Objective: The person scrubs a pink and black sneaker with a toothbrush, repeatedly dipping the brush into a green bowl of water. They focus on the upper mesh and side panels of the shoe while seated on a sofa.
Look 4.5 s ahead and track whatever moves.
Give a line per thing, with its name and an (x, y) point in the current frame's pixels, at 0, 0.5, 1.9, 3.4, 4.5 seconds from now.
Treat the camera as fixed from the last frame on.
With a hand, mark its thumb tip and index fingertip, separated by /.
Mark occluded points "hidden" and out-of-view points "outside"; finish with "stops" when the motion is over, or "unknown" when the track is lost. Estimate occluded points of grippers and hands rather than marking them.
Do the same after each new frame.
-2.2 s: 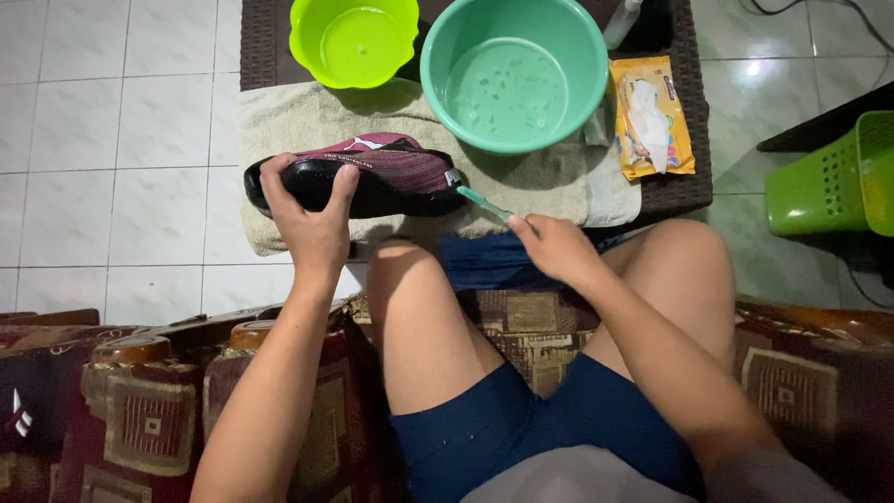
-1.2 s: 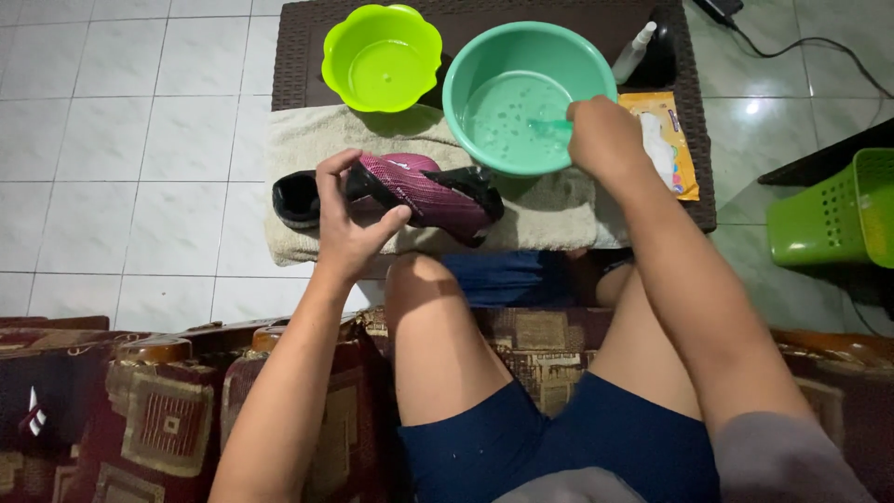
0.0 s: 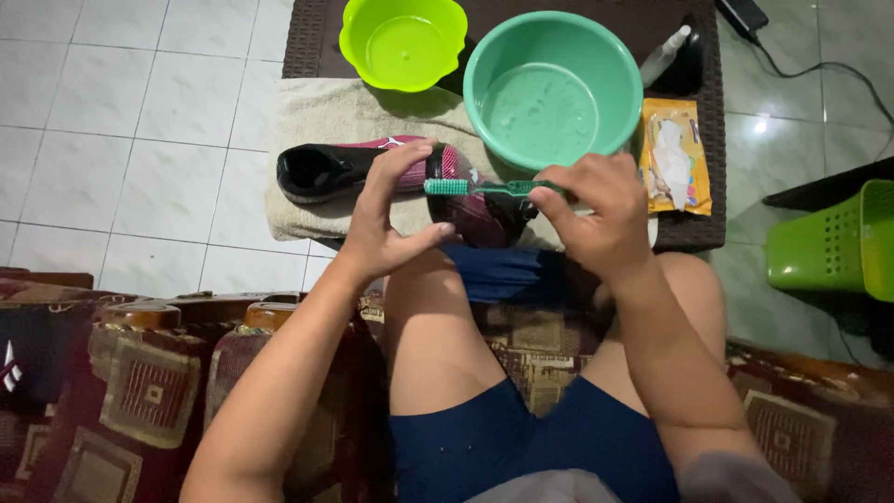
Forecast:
pink and black sneaker: (469, 204) (463, 191) (465, 197) (462, 205) (428, 198)
green toothbrush: (494, 187) (500, 205) (506, 219) (488, 187) (497, 187)
left hand: (458, 227)/(431, 149) (463, 223)/(416, 152) (462, 235)/(422, 153) (432, 208)/(420, 159) (373, 187)/(381, 150)
right hand: (526, 189)/(532, 186) (534, 201)/(546, 196) (529, 207)/(531, 205) (514, 189)/(510, 216) (525, 195)/(529, 219)

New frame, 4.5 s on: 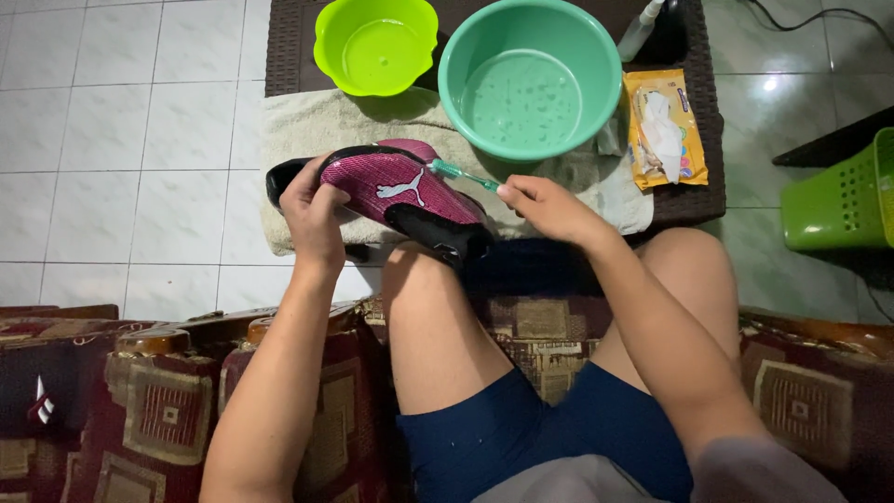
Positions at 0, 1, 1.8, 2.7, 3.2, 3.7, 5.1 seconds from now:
pink and black sneaker: (405, 200) (444, 194) (449, 195) (437, 218) (420, 197) stops
green toothbrush: (478, 180) (483, 163) (477, 162) (558, 93) (504, 147) (465, 183) (468, 191)
left hand: (348, 196)/(352, 158) (417, 193)/(392, 152) (426, 196)/(402, 154) (453, 230)/(424, 197) (412, 188)/(380, 162) (408, 183)/(375, 158) (422, 195)/(388, 166)
right hand: (507, 185)/(514, 209) (514, 177)/(524, 211) (510, 176)/(517, 211) (585, 109)/(571, 90) (535, 160)/(531, 152) (488, 213)/(473, 230) (482, 221)/(472, 233)

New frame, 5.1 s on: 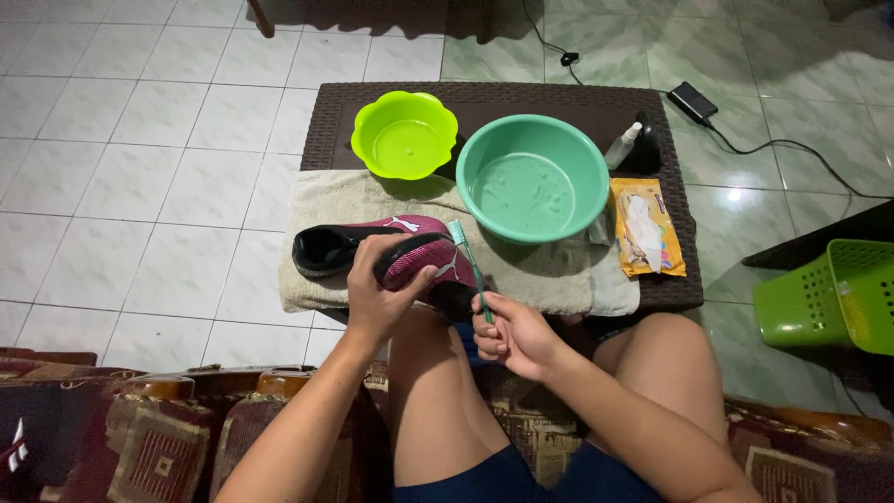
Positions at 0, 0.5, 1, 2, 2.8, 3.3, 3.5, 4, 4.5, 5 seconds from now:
pink and black sneaker: (430, 271) (431, 271) (430, 271) (428, 271) (430, 274) (428, 265) (435, 259) (443, 274) (486, 277) (492, 274)
green toothbrush: (474, 268) (473, 270) (473, 268) (473, 273) (479, 289) (505, 251) (527, 236) (504, 288) (529, 278) (527, 264)
left hand: (435, 268)/(408, 241) (435, 268)/(408, 241) (433, 268)/(406, 242) (435, 271)/(407, 242) (434, 271)/(408, 241) (419, 252)/(392, 233) (403, 240)/(383, 224) (419, 273)/(405, 239) (424, 286)/(421, 263) (433, 282)/(419, 257)
right hand: (484, 296)/(475, 306) (486, 296)/(476, 307) (486, 296)/(475, 307) (485, 297)/(477, 319) (484, 307)/(478, 338) (519, 263)/(510, 261) (543, 258)/(536, 255) (504, 313)/(505, 251) (544, 300)/(548, 255) (545, 298)/(551, 249)

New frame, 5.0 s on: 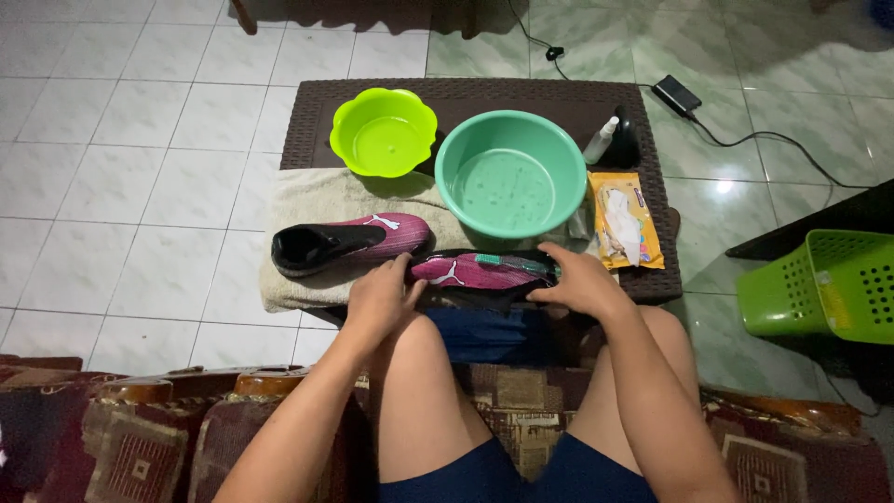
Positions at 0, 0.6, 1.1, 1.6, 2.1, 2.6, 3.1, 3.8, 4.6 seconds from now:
green toothbrush: (515, 264) (573, 267) (522, 273) (579, 264) (540, 260) (566, 264) (560, 266) (543, 270) (553, 265)
right hand: (533, 297)/(540, 248) (580, 263)/(603, 279) (528, 271)/(552, 281) (583, 256)/(615, 280) (543, 261)/(567, 263) (577, 266)/(597, 261) (564, 268)/(592, 258) (546, 269)/(575, 255) (557, 268)/(586, 257)

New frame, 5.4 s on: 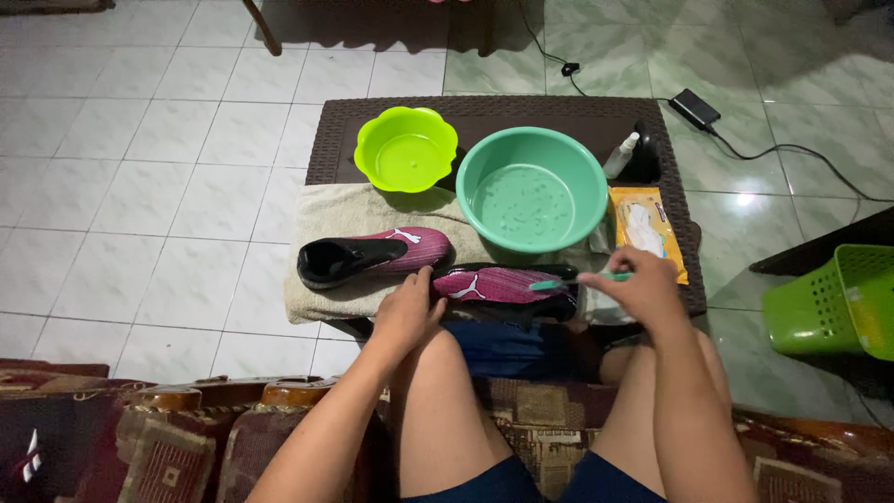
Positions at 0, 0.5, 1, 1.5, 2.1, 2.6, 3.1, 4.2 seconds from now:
green toothbrush: (577, 281) (535, 302) (586, 275) (533, 299) (543, 282) (598, 270) (542, 271) (569, 272)
right hand: (580, 285)/(611, 275) (536, 303)/(569, 291) (590, 276)/(625, 272) (535, 300)/(571, 289) (542, 282)/(578, 277) (605, 266)/(631, 280) (548, 272)/(572, 283) (573, 269)/(604, 284)

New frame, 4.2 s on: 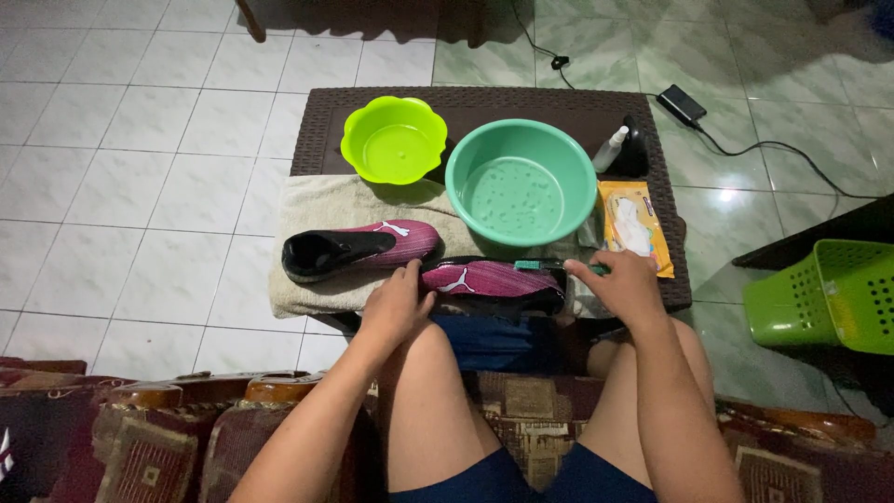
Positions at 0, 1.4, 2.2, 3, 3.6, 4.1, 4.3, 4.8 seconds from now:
green toothbrush: (560, 265) (537, 265) (538, 268) (533, 285) stops
right hand: (564, 262)/(594, 277) (549, 261)/(572, 284) (548, 268)/(569, 287) (542, 280)/(561, 284) (545, 279)/(565, 293) (541, 279)/(569, 297) (541, 278)/(568, 294) (536, 278)/(559, 288)

